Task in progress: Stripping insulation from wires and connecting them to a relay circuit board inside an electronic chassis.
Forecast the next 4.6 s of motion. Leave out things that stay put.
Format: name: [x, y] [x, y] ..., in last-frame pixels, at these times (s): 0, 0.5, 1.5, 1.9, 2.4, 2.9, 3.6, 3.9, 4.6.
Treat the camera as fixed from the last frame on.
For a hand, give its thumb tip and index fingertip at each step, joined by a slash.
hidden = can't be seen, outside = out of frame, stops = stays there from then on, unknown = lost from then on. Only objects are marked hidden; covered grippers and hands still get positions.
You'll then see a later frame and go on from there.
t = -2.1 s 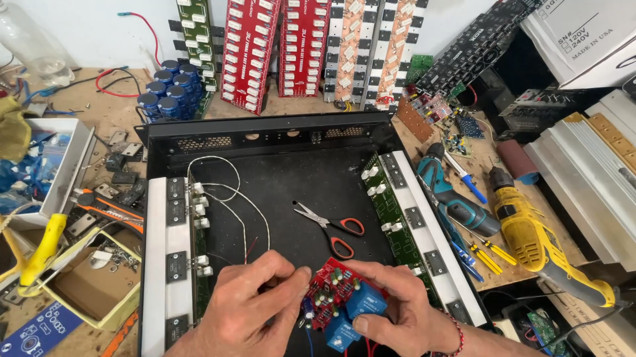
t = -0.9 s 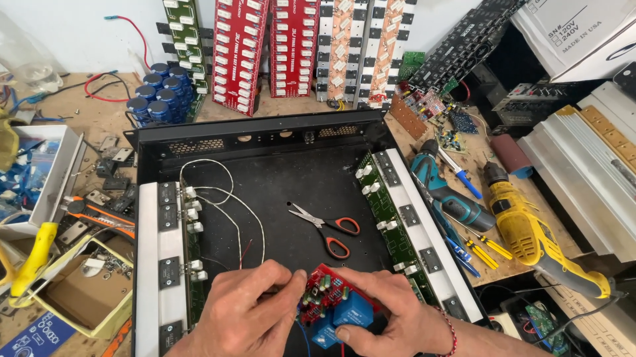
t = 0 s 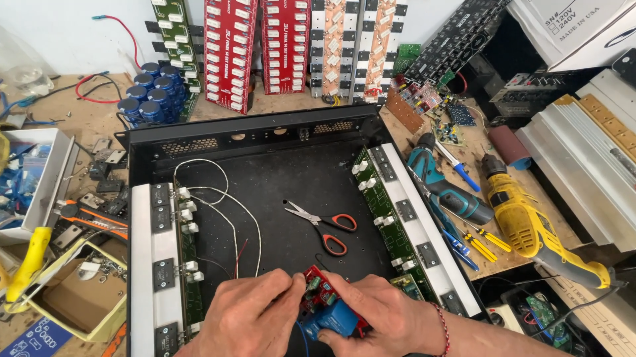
red circuit board with blue relays: [329, 304] [325, 303] [324, 273] [326, 273] [321, 275] [314, 283] [315, 289] [312, 285] [307, 276]
thin black wire: [320, 261] [330, 264] [290, 250] [288, 259] hidden hidden [359, 242] [350, 242] [322, 241]
left hand: [302, 292]/[296, 291] [298, 286]/[299, 283] [297, 310]/[301, 294] [298, 309]/[299, 297] [296, 277]/[299, 286] [293, 277]/[306, 267] [278, 299]/[287, 317] [319, 299]/[305, 305] [270, 267]/[269, 282]
right hand: [325, 335]/[331, 271] [322, 334]/[329, 274] [330, 335]/[318, 305] [335, 335]/[314, 308] [335, 295]/[338, 261] [315, 305]/[308, 295] [322, 299]/[322, 300] [337, 298]/[344, 311] [332, 258]/[343, 266]

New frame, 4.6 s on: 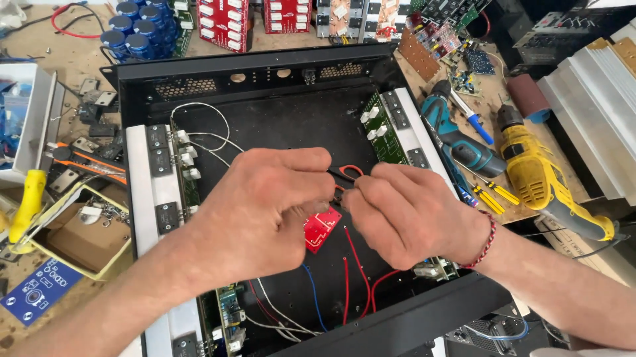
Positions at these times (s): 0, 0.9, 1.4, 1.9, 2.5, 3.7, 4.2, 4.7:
thin black wire: [340, 176] hidden hidden [320, 130] [334, 130] [337, 124] [320, 136] [315, 133]
left hand: [283, 203]/[284, 215] [293, 163]/[301, 179] [291, 151]/[297, 166] [281, 144]/[291, 155] [284, 153]/[289, 166] [290, 144]/[292, 164] [284, 144]/[291, 161] [289, 131]/[292, 154]
right hand: [350, 194]/[361, 203] [349, 173]/[346, 168] [343, 148]/[343, 157] [338, 132]/[329, 132] [327, 151]/[328, 159] [325, 153]/[335, 167] [325, 149]/[327, 148] [317, 168]/[320, 164]

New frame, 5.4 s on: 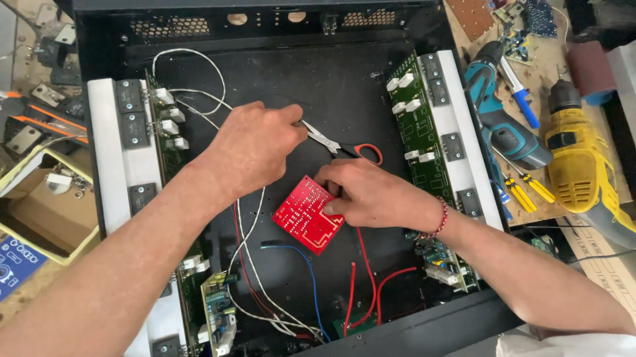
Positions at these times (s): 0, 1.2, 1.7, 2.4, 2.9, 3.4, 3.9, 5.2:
red circuit board with blue relays: [309, 214] [313, 205] [318, 188] [352, 142] [348, 155] [340, 127] [360, 133] [409, 146]
thin black wire: [286, 98] [276, 113] [274, 67] hidden hidden hidden hidden hidden
left hand: [272, 138]/[287, 146] [270, 155]/[277, 158] [284, 116]/[299, 125] [321, 116]/[334, 110] [340, 130]/[346, 116] [311, 94]/[321, 78] [328, 111]/[341, 85] [335, 142]/[352, 134]
right hand: [325, 207]/[321, 192] [333, 204]/[333, 193] [345, 182]/[343, 174] [381, 129]/[381, 120] [371, 139]/[375, 121] [344, 190]/[341, 116] [351, 159]/[358, 99] [403, 165]/[431, 144]

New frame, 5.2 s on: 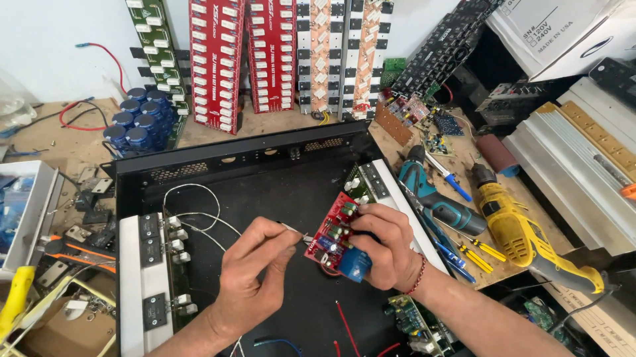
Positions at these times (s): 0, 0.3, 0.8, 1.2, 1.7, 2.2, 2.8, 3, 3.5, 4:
red circuit board with blue relays: [340, 238] [345, 236] [332, 253] [342, 270] [357, 233] [353, 231] [354, 232] [352, 233] [342, 230] [300, 294]
left hand: [291, 243]/[300, 236] [293, 250]/[300, 245] [289, 241]/[300, 232] [294, 248]/[305, 240] [297, 251]/[302, 240] [299, 249]/[303, 238] [301, 248]/[304, 236] [300, 246]/[302, 236] [178, 240]/[182, 221] [40, 261]/[64, 250]
right hand: [341, 251]/[356, 234] [350, 246]/[360, 234] [347, 264]/[341, 254] [347, 272]/[349, 259] [341, 246]/[327, 242] [338, 242]/[324, 241] [338, 243]/[328, 235] [338, 246]/[337, 232] [324, 243]/[326, 214] [309, 281]/[307, 275]

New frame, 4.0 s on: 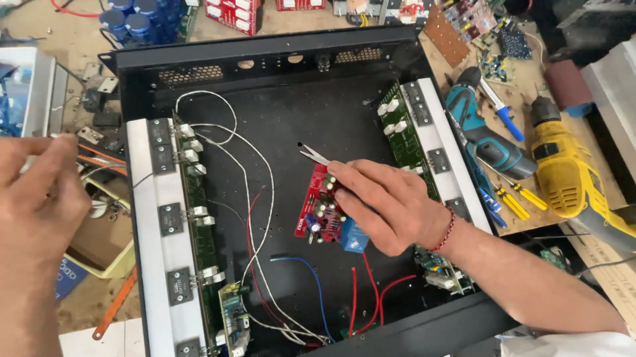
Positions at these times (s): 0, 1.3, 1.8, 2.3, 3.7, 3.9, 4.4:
red circuit board with blue relays: [331, 211] [326, 184] [318, 178] [321, 178] [321, 206] stops
left hand: [54, 151]/[76, 142] [305, 191]/[308, 154] [300, 187]/[298, 149] [300, 187]/[296, 148] [302, 209]/[305, 167] stops
right hand: [343, 198]/[341, 192] [473, 208]/[432, 182] unknown

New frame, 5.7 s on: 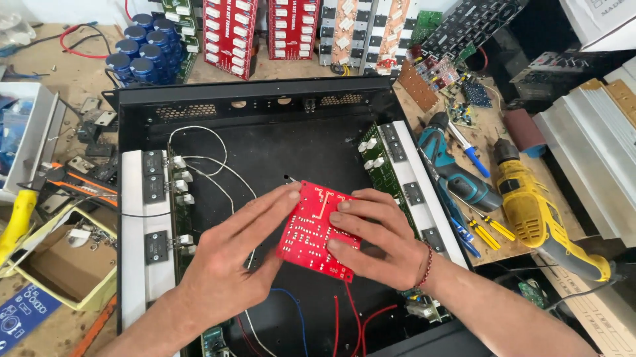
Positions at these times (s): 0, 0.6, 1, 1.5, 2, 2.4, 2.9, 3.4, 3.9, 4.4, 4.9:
red circuit board with blue relays: [322, 231] [320, 237] [320, 239] [320, 241] [308, 232] [302, 228] [304, 229] [308, 243] [318, 237] [321, 238] [309, 256]
left hand: [288, 247]/[300, 204] [288, 249]/[299, 218] [282, 243]/[296, 217] [277, 250]/[305, 229] [291, 244]/[283, 192] [284, 228]/[284, 197] [306, 260]/[292, 200] [300, 291]/[298, 212] [305, 289]/[319, 206] [307, 271]/[314, 217] [287, 282]/[299, 229]
right hand: [322, 275]/[331, 243] [324, 276]/[333, 251] [326, 276]/[332, 251] [332, 272]/[333, 249] [328, 259]/[321, 197] [330, 245]/[319, 189] [330, 240]/[317, 190] [326, 234]/[310, 203] [336, 227]/[316, 196] [333, 234]/[315, 198] [318, 252]/[313, 210]

